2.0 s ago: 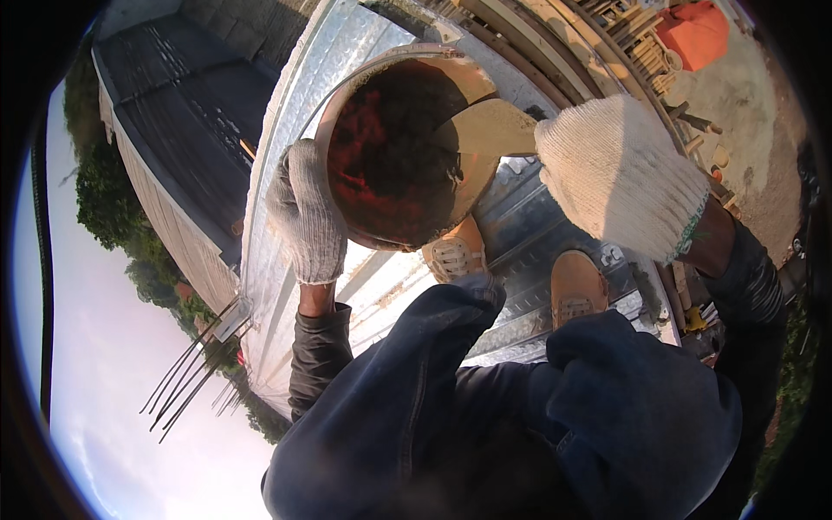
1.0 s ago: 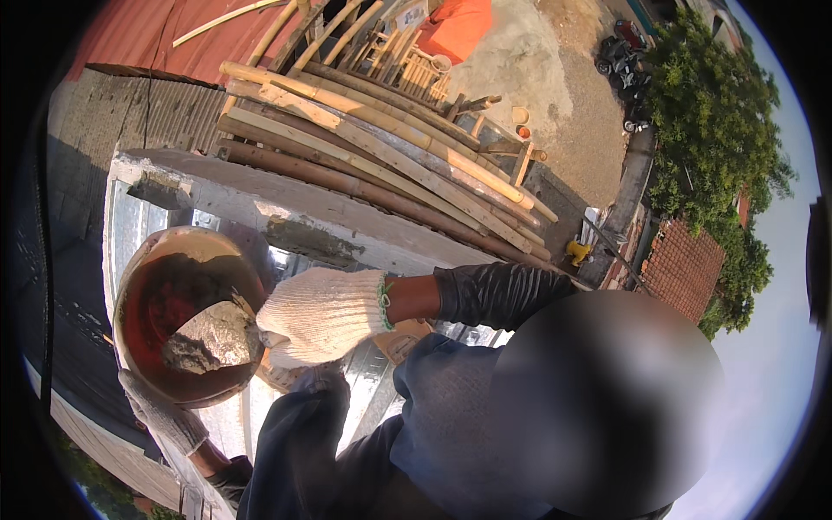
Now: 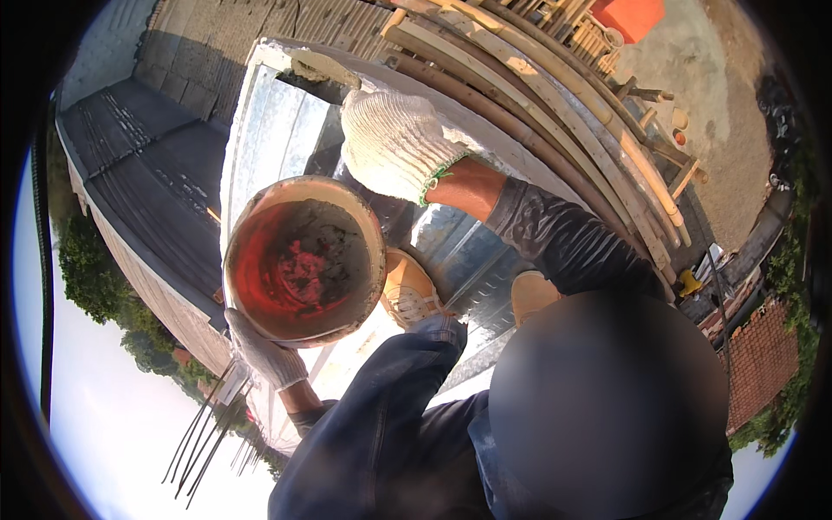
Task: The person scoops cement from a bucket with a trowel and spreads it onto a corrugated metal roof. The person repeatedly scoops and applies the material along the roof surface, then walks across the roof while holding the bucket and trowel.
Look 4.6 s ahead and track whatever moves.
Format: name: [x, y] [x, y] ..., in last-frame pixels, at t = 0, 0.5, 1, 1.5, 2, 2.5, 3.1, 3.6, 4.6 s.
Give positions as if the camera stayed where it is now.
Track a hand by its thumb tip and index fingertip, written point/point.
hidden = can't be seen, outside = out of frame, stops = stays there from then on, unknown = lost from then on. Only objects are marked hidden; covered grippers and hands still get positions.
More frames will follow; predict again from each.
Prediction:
red cement bucket: [304, 261] [306, 264] [307, 263] [306, 264] [305, 243] [330, 227] [339, 217] [328, 217] [306, 256]
wooden-handled trowel: [335, 70] [331, 70] [329, 70] [330, 83] [394, 108] [419, 160] [381, 217] [382, 259] [349, 106]
left hand: [228, 311]/[236, 287] [232, 314]/[237, 290] [232, 314]/[236, 290] [231, 315]/[238, 294] [219, 292]/[233, 267] [238, 283]/[256, 271] [251, 268]/[272, 263] [230, 276]/[246, 267] [227, 307]/[236, 288]
right hand: [349, 136]/[363, 115] [354, 166]/[360, 141] [356, 131]/[360, 109] [366, 130]/[374, 122] [439, 160]/[431, 142] [504, 218]/[488, 191] [436, 229]/[432, 213] [452, 292]/[435, 260] [388, 192]/[390, 158]

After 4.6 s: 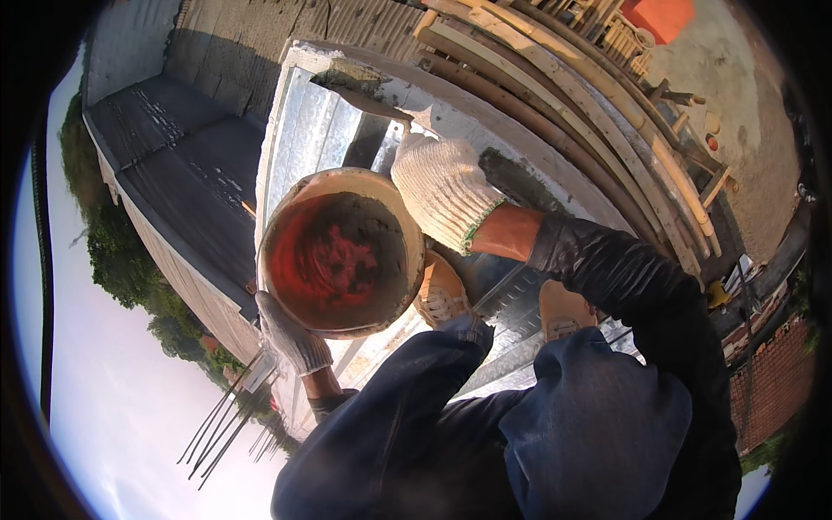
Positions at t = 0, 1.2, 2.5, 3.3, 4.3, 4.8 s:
red cement bucket: [341, 252] [336, 246] [345, 238] [382, 216] stops
wooden-handled trowel: [383, 109] [418, 105] [390, 96] [399, 158] [443, 187] [425, 233]
left hand: [260, 297]/[270, 280] [254, 286]/[268, 265] [258, 284]/[270, 265] [312, 248]/[324, 269] [325, 265]/[332, 271] [323, 269]/[326, 268]
right hand: [422, 194]/[425, 161] [481, 146]/[451, 113] [423, 160]/[426, 147] [471, 187]/[450, 163] [509, 223]/[505, 191] [489, 255]/[478, 231]

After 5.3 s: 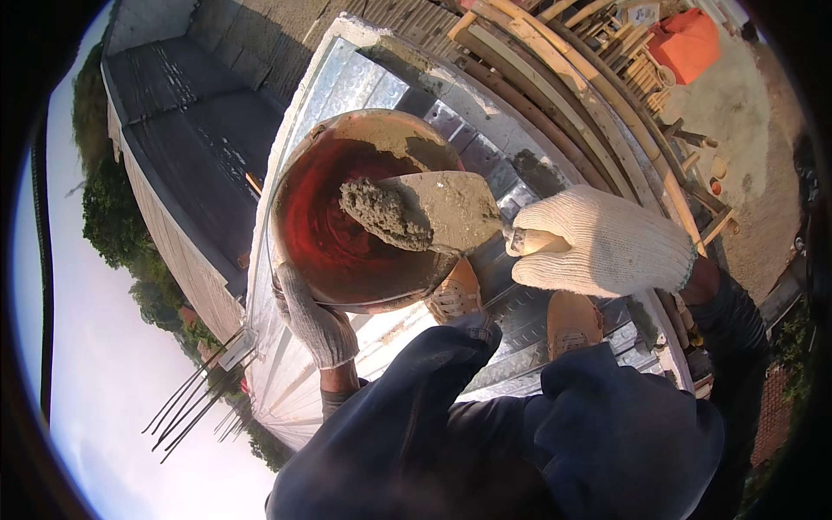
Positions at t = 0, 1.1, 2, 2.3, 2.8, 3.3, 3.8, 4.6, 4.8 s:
red cement bucket: [368, 212] [357, 246] [356, 229] stops
wooden-handled trowel: [455, 212] [413, 32] [446, 89] [453, 56] [462, 99] [488, 87] [414, 62] [434, 48] [420, 55]
left hand: [284, 265]/[291, 251] [285, 294]/[294, 287] [281, 270]/[288, 258] [285, 271]/[289, 247] [285, 268]/[292, 251] [282, 260]/[293, 254] [284, 268]/[292, 258] [283, 266]/[296, 268] [284, 269]/[296, 270]
right hand: [528, 272]/[527, 231] [439, 90]/[449, 79] [482, 156]/[486, 140] [478, 126]/[486, 108] [512, 172]/[507, 137] [521, 157]/[524, 136] [458, 105]/[471, 98] [472, 90]/[487, 92] [457, 97]/[473, 96]

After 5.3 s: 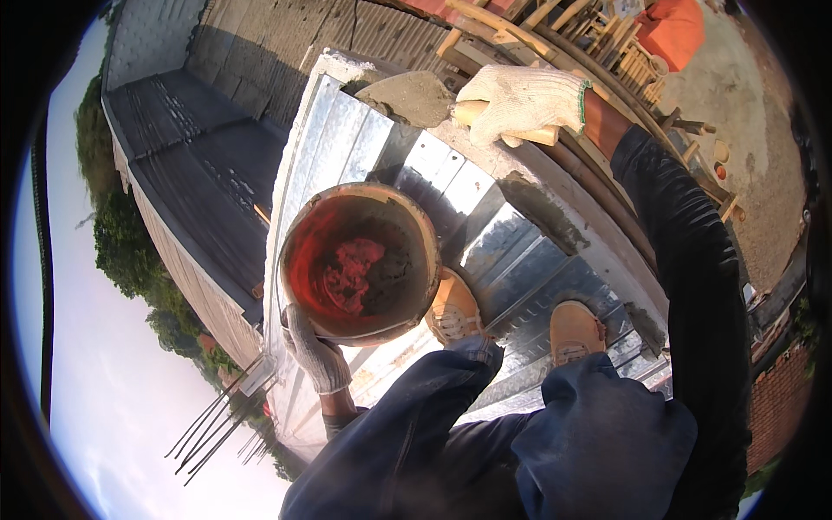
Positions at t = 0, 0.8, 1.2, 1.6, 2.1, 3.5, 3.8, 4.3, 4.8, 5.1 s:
red cement bucket: [360, 264] [357, 267] [357, 267] [357, 264] [358, 265] [361, 260] [366, 251] [401, 222] stops
wooden-handled trowel: [422, 100] [425, 82] [374, 94] [411, 110] [435, 82] [458, 163] [485, 108] [524, 153] [448, 224] [441, 232]
left hand: [293, 309]/[292, 285] [289, 310]/[301, 312] [290, 311]/[301, 312] [289, 307]/[300, 305] [288, 310]/[299, 305] [298, 305]/[312, 313] [300, 303]/[313, 311] [335, 276]/[347, 280] [337, 269]/[343, 267] [331, 273]/[339, 271]
right hand: [476, 137]/[485, 132] [471, 128]/[470, 120] [404, 144]/[421, 132] [460, 161]/[465, 150] [479, 136]/[487, 123] [530, 229]/[521, 190] [561, 204]/[557, 153] [593, 266]/[594, 204] [498, 256]/[491, 236] [509, 265]/[486, 239]

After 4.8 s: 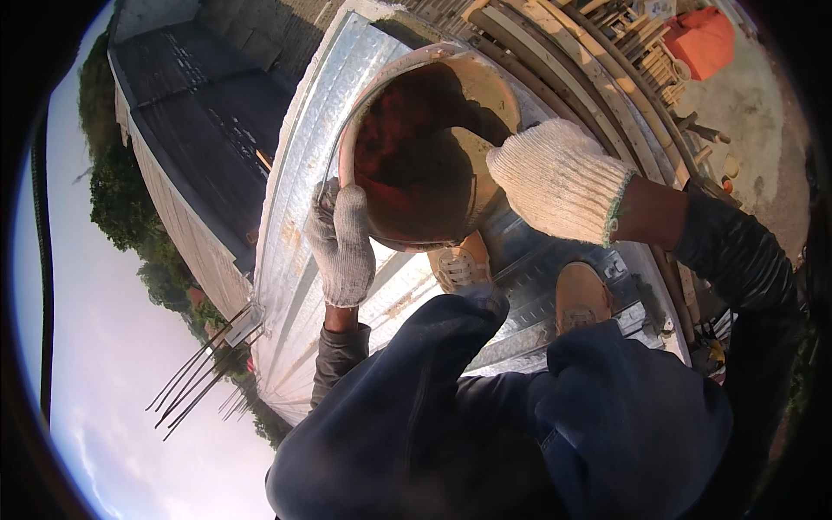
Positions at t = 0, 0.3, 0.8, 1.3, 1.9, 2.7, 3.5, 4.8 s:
red cement bucket: [429, 147] [423, 149] [427, 149] [361, 199] [367, 208] [366, 209] [370, 214] [371, 191]
wooden-handled trowel: [474, 159] [467, 164] [460, 180] [484, 87] [429, 21] outside [431, 0] [494, 87]
left hand: [352, 189]/[358, 190] [345, 192]/[352, 194] [344, 191]/[353, 197] [278, 244]/[287, 234] [291, 250]/[300, 246] [295, 259]/[304, 251] [299, 269]/[309, 262] [292, 227]/[299, 222]
right hand: [523, 198]/[518, 177] [533, 209]/[514, 177] [522, 209]/[522, 192] [554, 181]/[560, 134] [461, 76]/[473, 62] outside [494, 10]/outside [530, 168]/[529, 144]

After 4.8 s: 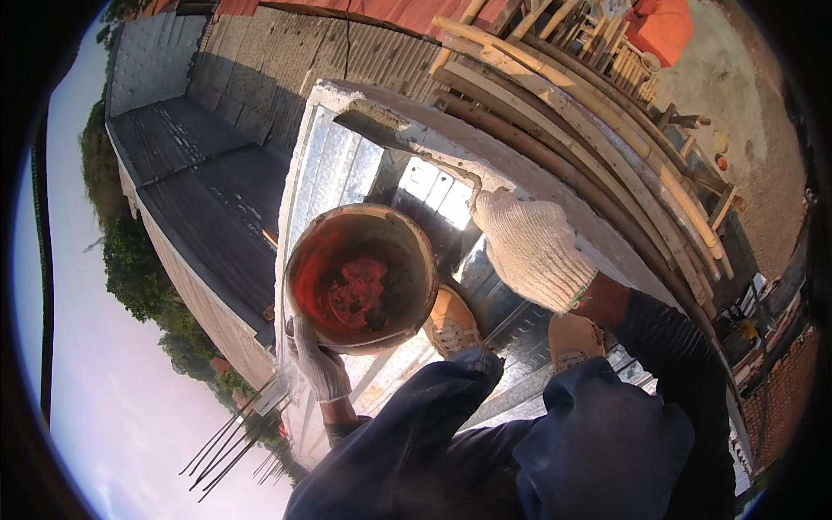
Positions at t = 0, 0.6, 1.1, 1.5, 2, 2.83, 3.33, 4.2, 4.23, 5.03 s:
red cement bucket: [361, 278] [355, 275] [433, 222] [494, 232] [482, 225] [329, 223] [352, 212] [374, 224] [374, 221] [380, 214]
wooden-handled trowel: [449, 166] [501, 139] [563, 213] [570, 194] [497, 268] [575, 238] [569, 270] [570, 256] [572, 258] [623, 290]
left hand: [298, 318]/[303, 313] [289, 329]/[291, 318] [329, 278]/[337, 270] [415, 264]/[411, 241] [377, 256]/[384, 230] [238, 270]/[247, 251] [242, 260]/[261, 239] [272, 251]/[288, 227] [272, 250]/[289, 226] [278, 242]/[294, 220]
right hand: [495, 236]/[490, 214] [540, 250]/[541, 205] [606, 300]/[617, 265] [591, 272]/[593, 238] [537, 316]/[536, 286] [595, 313]/[607, 292] [598, 343]/[606, 323] [615, 315]/[618, 302] [616, 315]/[620, 303] [656, 348]/[657, 337]

